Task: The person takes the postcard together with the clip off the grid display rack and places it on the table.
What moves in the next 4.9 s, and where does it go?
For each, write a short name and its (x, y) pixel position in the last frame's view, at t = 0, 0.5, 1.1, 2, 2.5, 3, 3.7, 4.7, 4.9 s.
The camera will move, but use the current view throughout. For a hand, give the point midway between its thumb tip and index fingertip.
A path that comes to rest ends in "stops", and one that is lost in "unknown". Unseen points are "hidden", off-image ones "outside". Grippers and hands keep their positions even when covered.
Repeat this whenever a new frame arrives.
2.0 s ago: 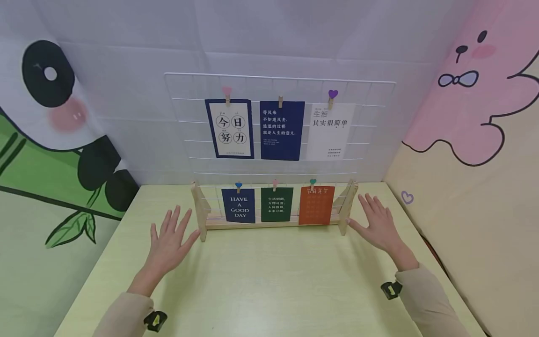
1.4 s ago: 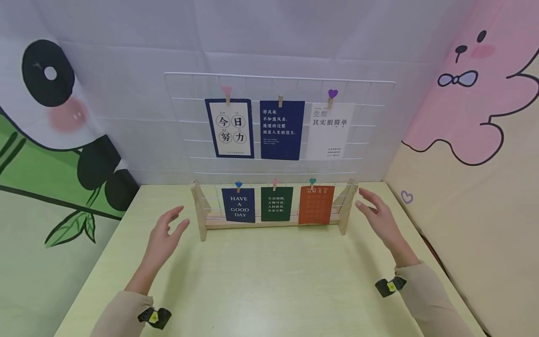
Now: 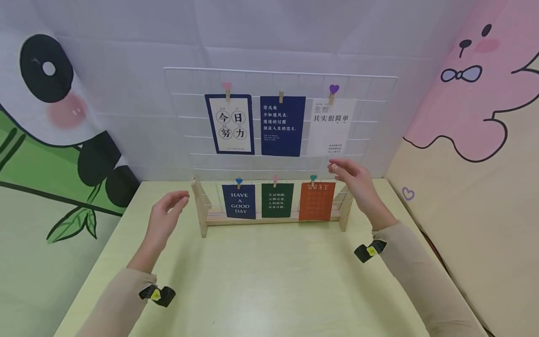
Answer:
white postcard with blue border: (230, 124) (230, 124) (230, 124) (230, 124) (230, 124) (231, 127) (230, 129) (216, 143) (209, 146)
wooden clip with pink heart: (227, 90) (227, 90) (227, 90) (227, 90) (227, 90) (229, 91) (229, 92) (243, 121) (253, 125)
left hand: (180, 193) (187, 179) (196, 162) (205, 148) (211, 146) (211, 147) (211, 150) (199, 164) (194, 168)
right hand: (323, 164) (301, 145) (264, 116) (231, 90) (221, 83) (217, 87) (218, 85) (233, 116) (245, 120)

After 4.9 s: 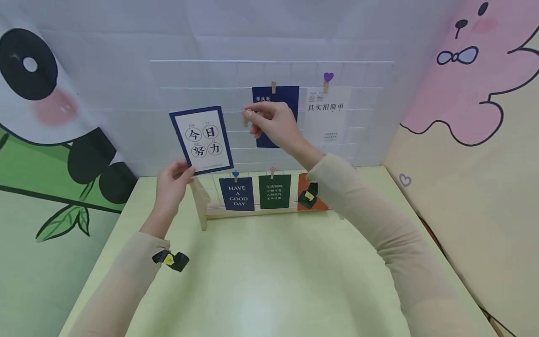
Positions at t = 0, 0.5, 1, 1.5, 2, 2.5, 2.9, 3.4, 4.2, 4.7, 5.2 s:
white postcard with blue border: (202, 141) (181, 154) (173, 170) (171, 188) (169, 208) (167, 224) (163, 233) (153, 240) (142, 246) (139, 248) (138, 249)
wooden clip with pink heart: (246, 118) (281, 129) (309, 147) (329, 168) (346, 187) (357, 203) (364, 212) (372, 220) (399, 227) (401, 230) (400, 232)
left hand: (187, 164) (168, 175) (161, 192) (155, 208) (150, 226) (146, 242) (141, 250) (130, 259) (118, 264) (114, 266) (110, 267)
right hand: (238, 113) (274, 123) (302, 143) (321, 162) (336, 183) (347, 198) (355, 207) (363, 215) (389, 225) (393, 228) (392, 230)

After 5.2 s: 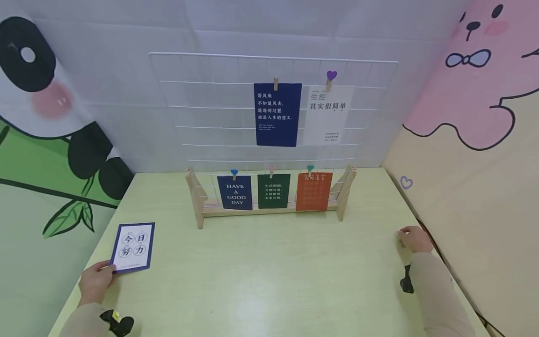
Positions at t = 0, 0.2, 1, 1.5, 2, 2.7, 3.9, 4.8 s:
left hand: (105, 264) (107, 263) (105, 251) (123, 227) (151, 204) (182, 187) (222, 171) (239, 148)
right hand: (391, 232) (391, 232) (390, 222) (370, 200) (354, 178) (336, 160) (307, 124) (280, 90)

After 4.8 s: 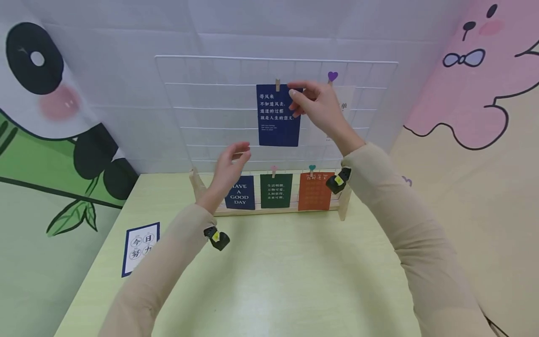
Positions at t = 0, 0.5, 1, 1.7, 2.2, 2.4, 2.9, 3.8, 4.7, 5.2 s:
navy postcard with white Chinese text: (279, 115) (279, 115) (279, 115) (278, 117) (278, 117) (278, 118) (273, 122) (242, 148) (216, 187) (207, 199)
wooden clip with grey heart: (278, 84) (278, 84) (277, 84) (277, 84) (278, 84) (278, 85) (279, 82) (301, 123) (337, 169) (349, 185)
left hand: (243, 148) (250, 142) (253, 141) (254, 144) (254, 144) (254, 144) (250, 149) (222, 175) (196, 211) (188, 223)
right hand: (282, 91) (274, 82) (268, 82) (269, 78) (269, 78) (271, 76) (270, 78) (293, 123) (328, 168) (340, 184)

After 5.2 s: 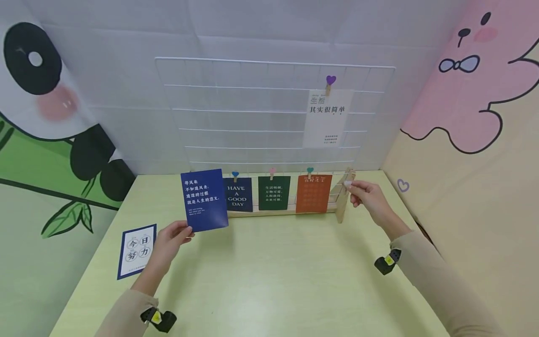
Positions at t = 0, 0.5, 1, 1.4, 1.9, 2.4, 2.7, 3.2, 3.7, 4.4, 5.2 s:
navy postcard with white Chinese text: (205, 200) (188, 216) (174, 231) (175, 240) (178, 248) (181, 247) stops
wooden clip with grey heart: (346, 187) (355, 198) (363, 209) (373, 216) (388, 227) (395, 237) stops
left hand: (186, 225) (169, 240) (156, 255) (155, 262) (155, 270) (155, 272) (154, 270) (153, 269) (152, 258) (171, 230) (209, 191)
right hand: (338, 186) (346, 195) (354, 206) (364, 214) (377, 225) (385, 236) (386, 240) (385, 239) (385, 237) (368, 193) (343, 149)

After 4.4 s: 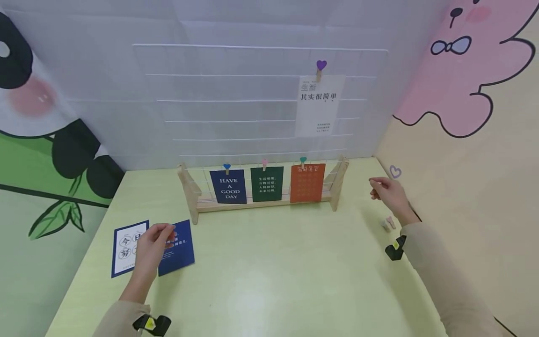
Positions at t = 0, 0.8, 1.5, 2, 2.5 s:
left hand: (165, 226) (201, 186) (227, 172) (239, 163) (253, 153)
right hand: (362, 181) (336, 138) (325, 121) (325, 108) (325, 92)

